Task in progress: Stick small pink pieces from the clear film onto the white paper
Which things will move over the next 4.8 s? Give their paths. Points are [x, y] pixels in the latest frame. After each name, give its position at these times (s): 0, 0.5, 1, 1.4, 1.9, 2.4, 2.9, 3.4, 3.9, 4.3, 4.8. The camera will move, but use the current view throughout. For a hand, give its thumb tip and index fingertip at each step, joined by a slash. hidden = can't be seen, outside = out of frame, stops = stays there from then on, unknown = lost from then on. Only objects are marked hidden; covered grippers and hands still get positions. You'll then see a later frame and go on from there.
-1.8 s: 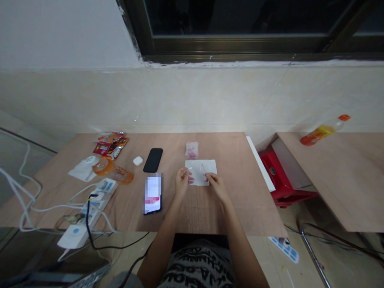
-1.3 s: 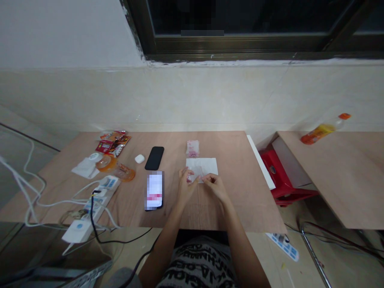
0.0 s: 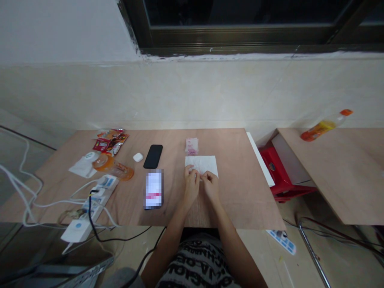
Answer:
left hand: [196, 173]/[199, 177] [198, 175]/[200, 178] [199, 174]/[198, 173] [196, 174]/[193, 170] [189, 168]/[191, 166] [190, 169]/[189, 165] [193, 173]/[190, 168] [191, 174]/[188, 165] stops
right hand: [201, 174]/[205, 181] [206, 174]/[205, 175] [200, 175]/[198, 173] [207, 171]/[202, 171] [206, 169]/[198, 171] [203, 171]/[198, 172] [201, 172]/[201, 178] [200, 172]/[201, 179] [199, 171]/[199, 177] [199, 172]/[199, 180] [198, 172]/[199, 180]

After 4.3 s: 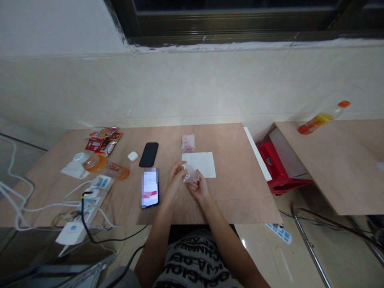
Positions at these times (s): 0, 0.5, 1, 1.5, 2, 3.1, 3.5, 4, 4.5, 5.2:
small clear plastic bag: [191, 174] [191, 174] [190, 176] [171, 161] [173, 165] stops
small clear plastic bag: hidden hidden hidden hidden hidden hidden [188, 143] [188, 143] [189, 143] [190, 163]
smartphone with lit screen: [149, 188] [149, 188] [149, 188] [149, 188] [149, 188] [142, 188] [138, 188] stops
left hand: [187, 172]/[186, 164] [186, 172]/[186, 164] [186, 173]/[186, 165] [172, 165]/[163, 159] [176, 171]/[166, 163] [167, 172]/[163, 166] [168, 169]/[165, 166] [189, 148]/[189, 144] [185, 140]/[187, 140] [181, 160]/[179, 161]
right hand: [196, 169]/[196, 177] [195, 169]/[196, 178] [194, 170]/[196, 179] [199, 162]/[199, 171] [192, 159]/[194, 163] [195, 160]/[197, 161] [195, 160]/[197, 160] [195, 160]/[197, 160] [195, 160]/[196, 160] [197, 165]/[196, 170]

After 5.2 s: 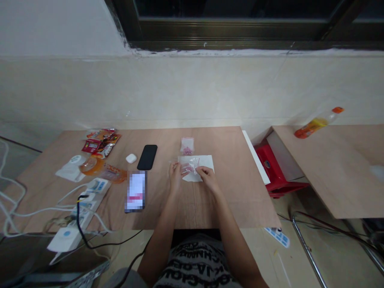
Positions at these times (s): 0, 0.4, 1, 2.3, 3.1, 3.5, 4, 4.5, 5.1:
small clear plastic bag: [189, 166] [192, 170] [194, 175] [191, 173] [193, 173] [194, 174] [196, 175] [195, 174] [192, 172]
left hand: [181, 163]/[178, 164] [197, 171]/[197, 170] [194, 172]/[195, 173] [189, 174]/[189, 178] [193, 176]/[196, 178] [191, 175]/[189, 174] [189, 174]/[191, 175] [189, 173]/[191, 173] [191, 178]/[188, 171]
right hand: [196, 168]/[195, 174] [195, 172]/[197, 176] [193, 175]/[194, 180] [193, 175]/[194, 180] [194, 172]/[190, 174] [199, 167]/[195, 171] [204, 166]/[197, 171] [199, 167]/[197, 174] [198, 169]/[197, 172]

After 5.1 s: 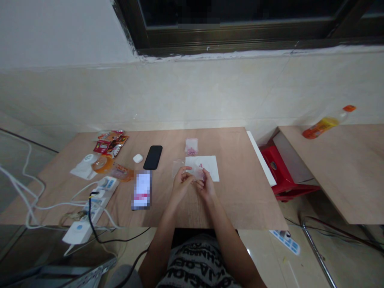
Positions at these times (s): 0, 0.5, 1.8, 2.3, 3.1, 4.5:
small clear plastic bag: [196, 172] [195, 172] [175, 164] [178, 165] [178, 162] [173, 166]
left hand: [195, 177]/[191, 170] [194, 177]/[190, 169] [181, 172]/[180, 165] [183, 178]/[181, 173] [185, 168]/[183, 161] [182, 170]/[181, 165]
right hand: [202, 168]/[201, 172] [201, 169]/[200, 175] [202, 162]/[203, 167] [201, 163]/[203, 167] [202, 162]/[203, 163] [187, 158]/[187, 157]

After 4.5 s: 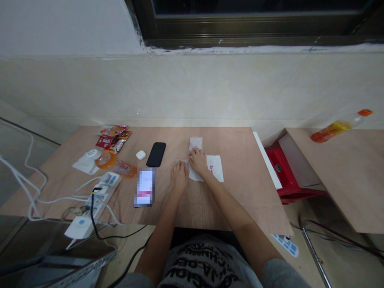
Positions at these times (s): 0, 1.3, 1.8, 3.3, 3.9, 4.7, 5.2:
small clear plastic bag: [196, 145] [196, 145] [196, 146] [205, 172] [204, 172] [205, 173] [202, 174]
left hand: [186, 168]/[185, 164] [198, 154]/[198, 147] [194, 153]/[195, 151] [206, 171]/[205, 172] [203, 171]/[204, 175] [201, 173]/[203, 178] [201, 170]/[200, 176]
right hand: [191, 157]/[191, 156] [220, 165]/[219, 163] [220, 166]/[219, 164] [206, 173]/[206, 177] [206, 172]/[206, 176] [210, 172]/[205, 172] [201, 175]/[199, 173]

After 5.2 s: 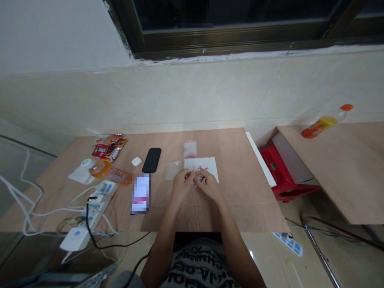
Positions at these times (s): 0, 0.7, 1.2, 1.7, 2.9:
small clear plastic bag: [196, 177] [192, 175] [191, 173] [191, 174] [171, 169]
left hand: [193, 172]/[193, 178] [189, 170]/[184, 165] [188, 170]/[183, 165] [188, 170]/[183, 165] [170, 178]/[167, 173]
right hand: [194, 178]/[193, 176] [200, 169]/[195, 170] [198, 171]/[197, 176] [197, 171]/[198, 178] [204, 163]/[206, 169]

